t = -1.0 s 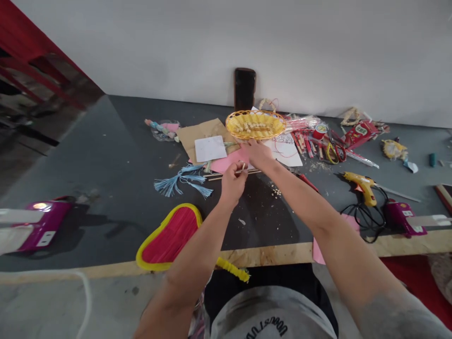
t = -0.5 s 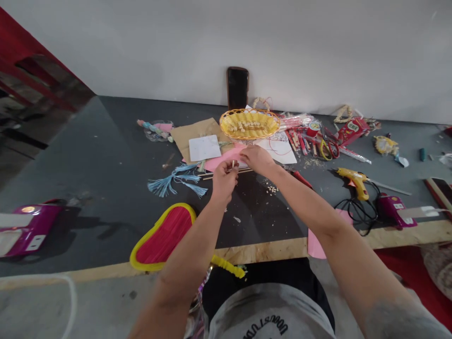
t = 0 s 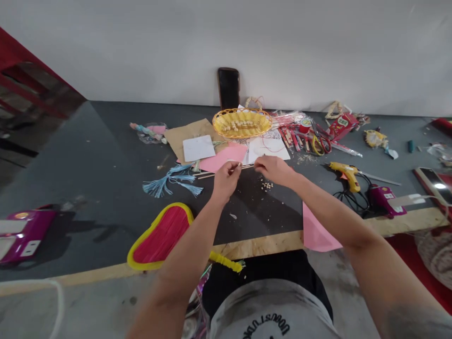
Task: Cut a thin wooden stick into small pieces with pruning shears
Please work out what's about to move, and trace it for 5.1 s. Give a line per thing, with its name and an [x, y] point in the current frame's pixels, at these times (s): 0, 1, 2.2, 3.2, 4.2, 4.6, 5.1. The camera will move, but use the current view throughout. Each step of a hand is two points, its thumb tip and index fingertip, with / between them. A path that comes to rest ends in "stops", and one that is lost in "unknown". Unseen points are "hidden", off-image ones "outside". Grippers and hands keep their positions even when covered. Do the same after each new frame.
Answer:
red-handled pruning shears: [288, 169] [283, 165] [267, 170] [266, 170] [266, 174] stops
short thin wooden stick: [238, 166] [250, 169] [247, 167] [247, 168] stops
left hand: [241, 166]/[242, 167] [252, 171]/[250, 170] [253, 167]/[249, 170] [254, 171]/[251, 176] [255, 172]/[254, 184] [254, 172]/[253, 183] [257, 174]/[253, 179]
right hand: [257, 168]/[254, 170] [281, 177]/[286, 177] [276, 183]/[267, 175] [274, 185]/[268, 178] [275, 186]/[265, 165] stops

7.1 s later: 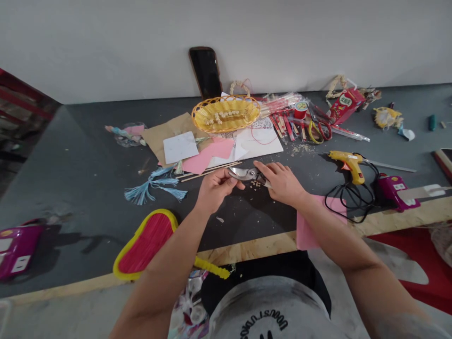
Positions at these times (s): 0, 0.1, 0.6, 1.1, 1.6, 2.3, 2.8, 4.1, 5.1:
right hand: [269, 183]/[254, 163] [269, 183]/[254, 164] [267, 180]/[260, 177] [264, 182]/[257, 173] [264, 183]/[256, 173] [264, 181]/[252, 163] stops

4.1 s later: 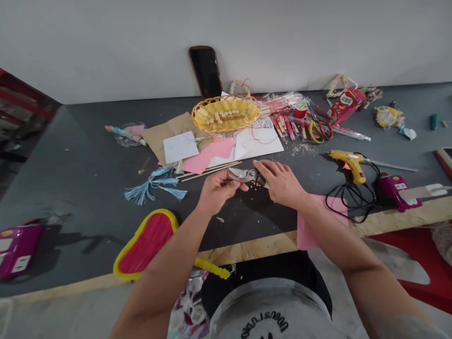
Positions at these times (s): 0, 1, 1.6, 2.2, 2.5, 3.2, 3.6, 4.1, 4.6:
red-handled pruning shears: [255, 176] [255, 175] [254, 176] [260, 173] [277, 155] [277, 162] stops
short thin wooden stick: [231, 176] [231, 174] [231, 176] [241, 182] [230, 173] [205, 164] [212, 163] [231, 170] [236, 173]
left hand: [243, 181]/[241, 182] [242, 178]/[240, 180] [242, 177]/[239, 181] [246, 181]/[243, 185] [239, 172]/[236, 175] [212, 157]/[212, 161] [218, 160]/[218, 164] [239, 173]/[237, 172] [242, 176]/[241, 174]
right hand: [268, 183]/[253, 162] [269, 183]/[254, 161] [267, 184]/[252, 165] [269, 179]/[257, 162] [274, 167]/[278, 150] [219, 144]/[211, 137] [228, 153]/[227, 154] [260, 175]/[254, 177] [269, 166]/[260, 166]

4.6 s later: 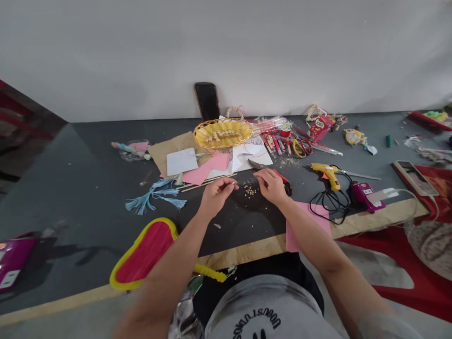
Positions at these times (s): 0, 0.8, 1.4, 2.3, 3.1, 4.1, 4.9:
red-handled pruning shears: [267, 169] [269, 172] [296, 155] [251, 172] [253, 174] [251, 177] [249, 179]
left hand: [238, 184]/[236, 183] [236, 181]/[239, 182] [235, 179]/[237, 176] [236, 176]/[238, 181] [232, 176]/[235, 177] [236, 178]/[238, 184] [235, 178]/[237, 185]
right hand: [260, 176]/[253, 176] [271, 180]/[272, 178] [285, 165]/[290, 164] [263, 186]/[253, 176] [265, 186]/[256, 176] [264, 185]/[255, 179] [263, 186]/[250, 171]

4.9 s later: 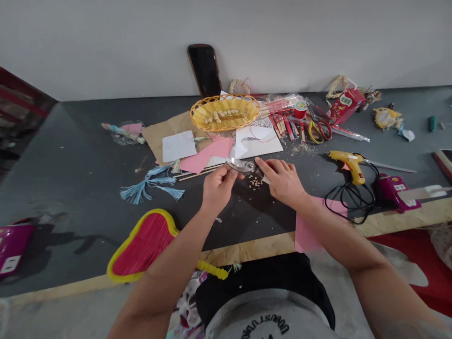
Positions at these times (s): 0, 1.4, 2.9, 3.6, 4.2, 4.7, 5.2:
right hand: [270, 177]/[256, 160] [274, 181]/[259, 159] [274, 180]/[261, 160] [274, 179]/[261, 161] [277, 183]/[259, 165] [272, 178]/[265, 173] [272, 179]/[262, 171]

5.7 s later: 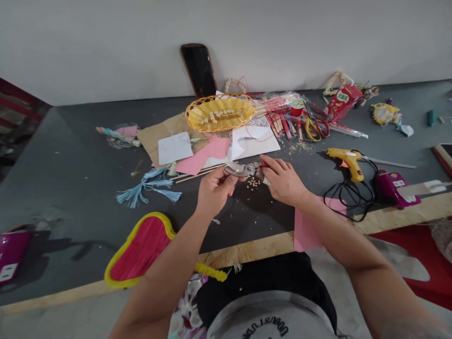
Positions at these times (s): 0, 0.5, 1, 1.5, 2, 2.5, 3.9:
red-handled pruning shears: [256, 170] [254, 173] [256, 175] [266, 170] [265, 174] [265, 174] [268, 163]
short thin wooden stick: [228, 170] [227, 170] [229, 172] [229, 169] [228, 164] [229, 170] [238, 167]
left hand: [239, 173]/[240, 178] [238, 173]/[240, 177] [241, 175]/[242, 180] [233, 168]/[234, 174] [231, 165]/[229, 171] [240, 173]/[237, 170] [234, 174]/[241, 171]
right hand: [268, 180]/[259, 172] [270, 181]/[254, 162] [272, 185]/[252, 166] [272, 177]/[268, 172] [272, 181]/[271, 180] [268, 182]/[270, 182] [273, 172]/[272, 168]

